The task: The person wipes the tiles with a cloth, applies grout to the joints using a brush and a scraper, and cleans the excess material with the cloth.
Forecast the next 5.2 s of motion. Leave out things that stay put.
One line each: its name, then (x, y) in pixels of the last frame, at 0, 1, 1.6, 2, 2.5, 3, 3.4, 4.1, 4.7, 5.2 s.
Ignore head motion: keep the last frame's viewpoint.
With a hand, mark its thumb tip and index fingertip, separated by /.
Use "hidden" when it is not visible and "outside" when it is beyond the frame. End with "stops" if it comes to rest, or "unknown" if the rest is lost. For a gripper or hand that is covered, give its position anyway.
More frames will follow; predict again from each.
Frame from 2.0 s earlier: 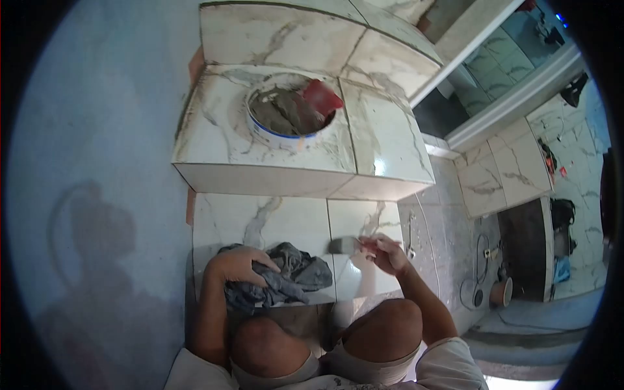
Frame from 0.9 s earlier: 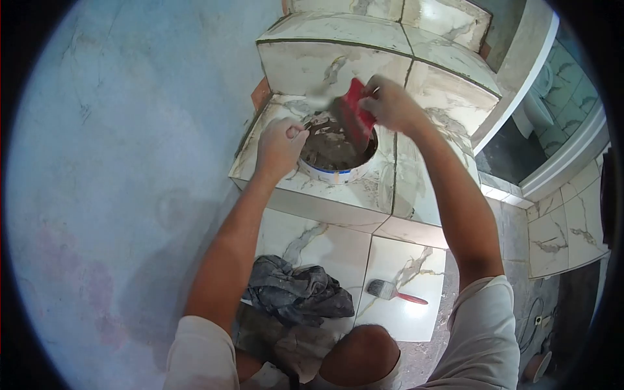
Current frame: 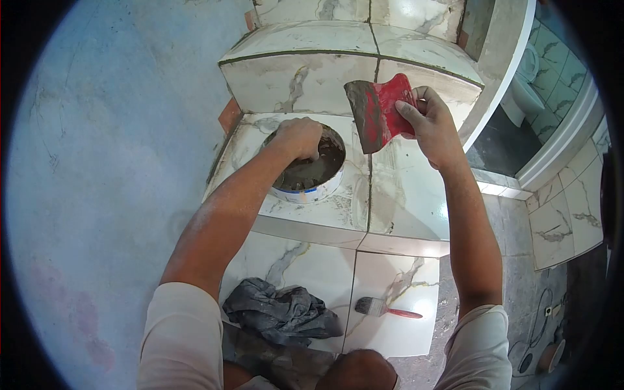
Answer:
red plastic scraper: (378, 112) (384, 115) (391, 117) (323, 124) (292, 152) (296, 160) (303, 147) (409, 239) (384, 271) (375, 265)
grout-covered metal putty knife: (310, 164) (303, 163) (306, 156) (301, 138) stops
left hand: (311, 156)/(308, 139) (304, 160)/(301, 149) (307, 153)/(303, 141) (240, 139)/(232, 151) (270, 183)/(264, 181) (276, 184)/(266, 177) (261, 175)/(263, 178) (256, 208)/(253, 217) (313, 319)/(317, 301) (314, 323)/(316, 306)
right hand: (399, 99)/(403, 100) (404, 104)/(407, 104) (413, 106)/(414, 106) (331, 104)/(328, 93) (283, 153)/(281, 146) (277, 160)/(272, 158) (285, 142)/(285, 139) (429, 229)/(411, 214) (382, 289)/(369, 271) (376, 281)/(368, 261)

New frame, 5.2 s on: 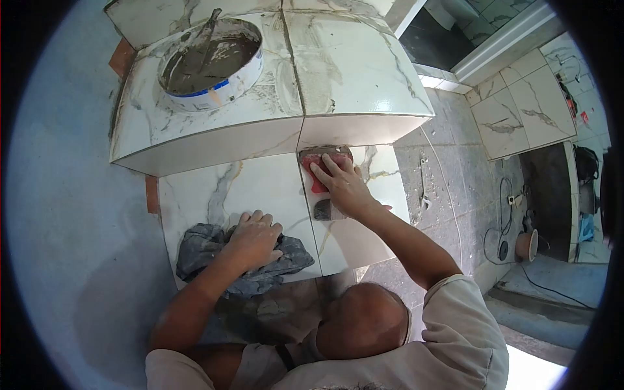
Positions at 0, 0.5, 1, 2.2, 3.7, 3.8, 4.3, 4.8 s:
paintbrush with red handle: (337, 210) (337, 210) (343, 208) (327, 217) (288, 230) stops
red plastic scraper: (323, 166) (320, 165) (333, 165) (352, 156) (313, 178) (309, 166) (315, 164) (324, 179)
dark gray cloth: (242, 261) (241, 261) (233, 271) stops
left hand: (279, 252)/(273, 232) (284, 263)/(278, 238) (324, 236)/(327, 217) (309, 229)/(318, 208) (271, 240)/(279, 224) stops
right hand: (331, 182)/(315, 161) (327, 181)/(309, 162) (347, 179)/(330, 159) (367, 166)/(365, 160) (324, 188)/(306, 172) (322, 175)/(305, 159) (328, 172)/(309, 156) (335, 192)/(320, 172)

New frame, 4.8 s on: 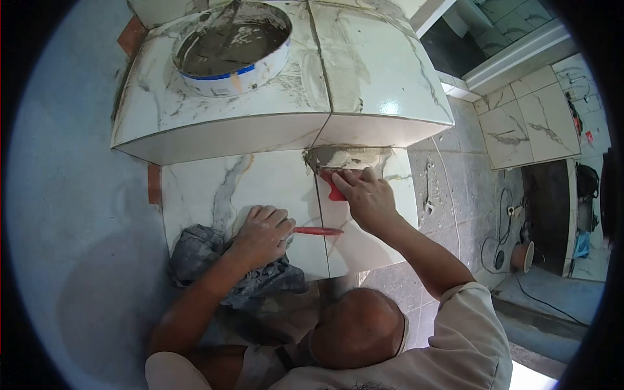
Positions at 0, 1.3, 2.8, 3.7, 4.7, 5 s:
paintbrush with red handle: (300, 230) (233, 202) (184, 184) stops
red plastic scraper: (339, 179) (324, 192) (335, 255) (341, 197) (355, 260) (322, 254)
dark gray cloth: (237, 271) (234, 270) (231, 250) stops
left hand: (281, 238)/(290, 222) (261, 234)/(263, 223) (218, 208)/(223, 204) stops
right hand: (350, 193)/(336, 172) (349, 193)/(324, 198) (345, 261)/(327, 256) (352, 193)/(319, 187) (374, 271)/(350, 273) (345, 256)/(322, 255)

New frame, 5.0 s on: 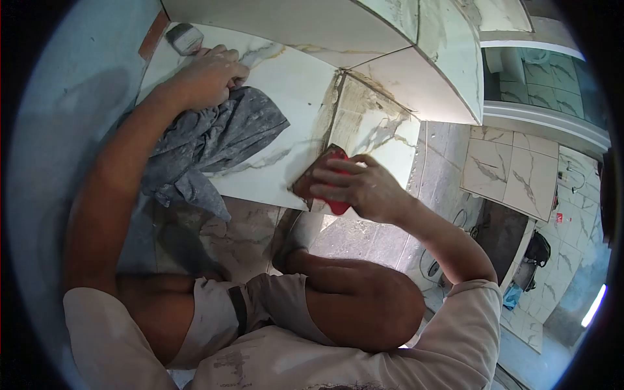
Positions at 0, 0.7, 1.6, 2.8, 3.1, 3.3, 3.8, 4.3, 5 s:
paintbrush with red handle: (193, 47) (193, 47) (192, 42) (196, 43) (196, 39) (199, 40) (208, 40) stops
red plastic scraper: (324, 179) (356, 171) (369, 117) (352, 118) (375, 109) (386, 112) (406, 125) (400, 132) (411, 124)
right hand: (348, 191)/(324, 180) (370, 187)/(354, 186) (386, 123)/(360, 119) (371, 127)/(346, 127) (380, 119)/(352, 102) (392, 128)/(390, 100) (405, 136)/(411, 114) (409, 145)/(401, 127) (413, 132)/(409, 114)

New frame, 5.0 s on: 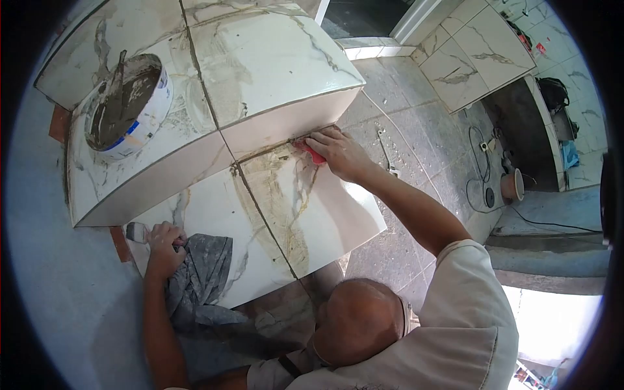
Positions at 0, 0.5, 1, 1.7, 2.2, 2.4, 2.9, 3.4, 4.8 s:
red plastic scraper: (316, 146) (336, 139) (281, 152) (275, 188) (121, 110) (132, 113) (213, 82) outside (218, 44)
grout-covered metal putty knife: (115, 89) (115, 89) (115, 89) (115, 89) (115, 89) (115, 89) (115, 89) (115, 89) (133, 105)
left hand: (181, 248)/(182, 239) (180, 248)/(181, 240) (180, 248)/(181, 239) (180, 249)/(181, 239) (81, 136)/(91, 145) (94, 131)/(108, 135) (91, 132)/(103, 134) (101, 133)/(95, 145) (124, 95)/(122, 98)
right hand: (323, 151)/(307, 141) (345, 145)/(339, 136) (282, 161)/(284, 162) (290, 175)/(274, 167) (154, 124)/(108, 107) (150, 128)/(117, 114) (243, 94)/(194, 84) outside/(211, 0) (235, 34)/(221, 31)

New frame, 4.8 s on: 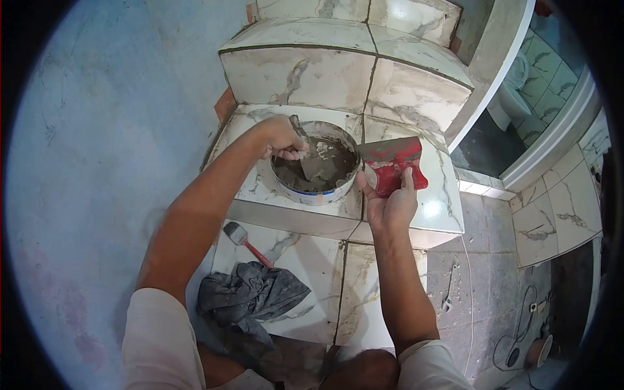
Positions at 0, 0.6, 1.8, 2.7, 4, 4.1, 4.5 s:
red plastic scraper: (392, 164) (408, 166) (371, 207) (367, 199) (390, 275) (388, 276) (387, 289)
grout-covered metal putty knife: (310, 158) (335, 165) (338, 167) (359, 175) (302, 186) stops
left hand: (307, 145)/(303, 144) (329, 149)/(328, 149) (330, 148)/(330, 147) (353, 159)/(347, 157) (291, 212)/(289, 187) (301, 247)/(288, 245) (388, 321)/(381, 309)
right hand: (406, 166)/(397, 153) (425, 169)/(416, 156) (387, 204)/(379, 192) (385, 204)/(372, 188) (432, 273)/(401, 258) (433, 274)/(400, 261) (399, 313)/(393, 281)

